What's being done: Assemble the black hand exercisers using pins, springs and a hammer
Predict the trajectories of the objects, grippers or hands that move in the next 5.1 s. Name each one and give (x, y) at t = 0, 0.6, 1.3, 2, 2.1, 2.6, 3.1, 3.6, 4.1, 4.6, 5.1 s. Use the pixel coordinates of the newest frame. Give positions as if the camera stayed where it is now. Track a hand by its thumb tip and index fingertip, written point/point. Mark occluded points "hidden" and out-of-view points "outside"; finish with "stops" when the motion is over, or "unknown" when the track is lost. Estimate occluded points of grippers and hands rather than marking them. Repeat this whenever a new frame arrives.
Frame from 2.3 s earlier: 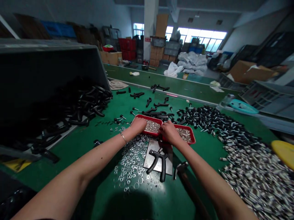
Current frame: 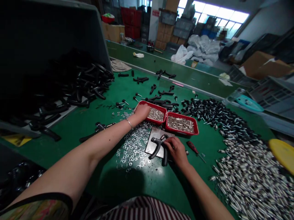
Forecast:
wooden-handled claw hammer: (186, 155) (186, 155) (200, 169) (193, 173) (192, 178) (192, 178) (192, 178) (192, 178) (192, 178) (195, 170) (179, 148)
small metal pin: hidden hidden hidden hidden hidden hidden hidden hidden (169, 160) (155, 142) (150, 138)
left hand: (147, 110)/(147, 111) (148, 109)/(148, 110) (152, 114)/(152, 114) (165, 142)/(162, 143) (165, 143)/(163, 144) (163, 147)/(165, 142) (158, 144)/(159, 140) (159, 145)/(158, 140) (168, 162)/(169, 162) (154, 141)/(155, 141) (149, 138)/(150, 137)
right hand: (166, 142)/(165, 144) (163, 144)/(161, 146) (199, 175)/(197, 174) (189, 166)/(189, 176) (190, 164)/(192, 171) (177, 156)/(175, 159) (173, 143)/(171, 144) (175, 139)/(174, 140) (171, 159)/(168, 164) (188, 166)/(186, 162) (178, 156)/(178, 156)

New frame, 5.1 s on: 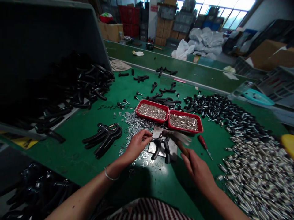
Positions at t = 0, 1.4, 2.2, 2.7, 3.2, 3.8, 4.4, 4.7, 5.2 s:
wooden-handled claw hammer: (181, 147) (189, 147) (186, 143) (189, 142) (188, 144) (188, 144) (187, 143) (179, 139) (181, 147)
small metal pin: (152, 138) (165, 132) hidden hidden hidden hidden hidden hidden hidden
left hand: (151, 138)/(152, 137) (165, 130)/(164, 131) (164, 132)/(164, 132) (164, 131)/(165, 132) (164, 131)/(164, 133) (165, 132)/(165, 132) (166, 135)/(164, 132) (162, 147)/(162, 145) (160, 152)/(155, 147)
right hand: (181, 156)/(181, 155) (187, 155)/(185, 161) (188, 149)/(186, 152) (189, 149)/(188, 153) (190, 150)/(186, 152) (189, 150)/(186, 153) (190, 150)/(186, 153) (185, 145)/(184, 146) (185, 156)/(183, 156)

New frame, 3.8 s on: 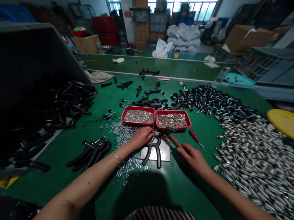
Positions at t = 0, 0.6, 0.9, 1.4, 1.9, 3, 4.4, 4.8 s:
wooden-handled claw hammer: (175, 142) (175, 141) (166, 139) (169, 147) (187, 158) (193, 158) stops
steel coil spring: hidden hidden hidden hidden hidden hidden (164, 150) (156, 159)
left hand: (154, 134)/(154, 134) (155, 137)/(153, 135) (152, 150)/(153, 149) (151, 156)/(146, 152) (78, 160)/(80, 155) (121, 148)/(125, 146) (134, 140)/(136, 138) (135, 145)/(136, 145)
right hand: (178, 149)/(177, 151) (178, 148)/(177, 151) (172, 144)/(173, 145) (174, 156)/(174, 155) (189, 169)/(188, 160) unknown

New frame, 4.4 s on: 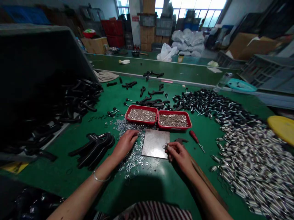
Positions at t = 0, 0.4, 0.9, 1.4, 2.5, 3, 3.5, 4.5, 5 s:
steel coil spring: (166, 147) (158, 155) (160, 154) (159, 153) (166, 141) (170, 145) (163, 156) (136, 135) (139, 135)
black slotted exerciser handle: hidden hidden hidden hidden (84, 112) (153, 148) (159, 165) (138, 149) (144, 144)
small metal washer: hidden hidden (141, 138) (157, 151) hidden hidden hidden hidden hidden
left hand: (138, 136)/(140, 135) (138, 142)/(140, 142) (141, 142)/(143, 141) (158, 151)/(158, 150) (81, 117)/(84, 112) (153, 147)/(155, 140) (166, 163)/(166, 159) (140, 134)/(141, 137) (144, 135)/(147, 136)
right hand: (170, 148)/(170, 147) (162, 154)/(161, 152) (161, 152)/(161, 152) (162, 149)/(162, 151) (167, 140)/(166, 139) (171, 145)/(172, 143) (166, 149)/(164, 150) (144, 127)/(143, 128) (152, 139)/(153, 139)

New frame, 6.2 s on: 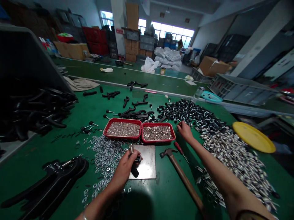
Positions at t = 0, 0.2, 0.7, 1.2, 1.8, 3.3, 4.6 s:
wooden-handled claw hammer: (179, 169) (179, 169) (179, 169) (179, 169) (179, 169) (176, 168) (166, 163)
steel coil spring: (131, 150) (137, 151) (135, 151) (135, 155) (134, 158) (147, 153) hidden
black slotted exerciser handle: (135, 167) (139, 167) (140, 171) (139, 174) (137, 174) (140, 159) (141, 159)
adjusting screw with black knob: hidden (176, 122) (154, 162) (144, 167) (141, 167) (141, 165) (140, 165)
left hand: (138, 151)/(140, 153) (142, 151)/(143, 154) (141, 153)/(143, 156) (142, 160)/(142, 162) (138, 161)/(140, 161) (151, 134)/(150, 136) (142, 150)/(140, 152)
right hand: (177, 125)/(177, 124) (175, 121)/(178, 120) (159, 169)/(158, 162) (147, 170)/(145, 173) (141, 171)/(140, 179) (180, 175)/(176, 166) (167, 172)/(169, 177)

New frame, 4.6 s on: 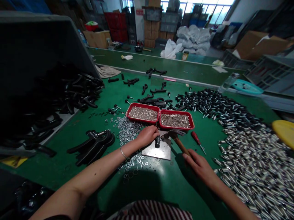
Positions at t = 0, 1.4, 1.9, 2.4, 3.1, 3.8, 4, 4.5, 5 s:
wooden-handled claw hammer: (183, 148) (188, 152) stops
steel coil spring: hidden (179, 142) (174, 141) (174, 143) (169, 144) (170, 150) (171, 158) (164, 142) (164, 142)
black slotted exerciser handle: (158, 141) (164, 153) (167, 152) (167, 159) (167, 167) (166, 168) (165, 169) (157, 154) (157, 154)
black hooked exerciser handle: hidden hidden (151, 100) (138, 79) (152, 160) (160, 155) (161, 160) (151, 144) (151, 144)
adjusting screw with black knob: (157, 145) hidden hidden hidden hidden hidden hidden (167, 154) (167, 154)
left hand: (160, 133)/(157, 135) (147, 108)/(148, 108) (146, 102)/(149, 102) (139, 82)/(137, 77) (162, 142)/(163, 144) (162, 153)/(163, 146) (162, 164)/(165, 158) (164, 130)/(160, 130) (168, 117)/(166, 118)
right hand: (183, 155)/(185, 160) (174, 143)/(169, 143) (174, 139)/(169, 142) (173, 143)/(168, 145) (168, 148)/(169, 153) (166, 154)/(165, 157) (165, 159)/(160, 159) (176, 123)/(176, 124) (172, 118)/(171, 119)

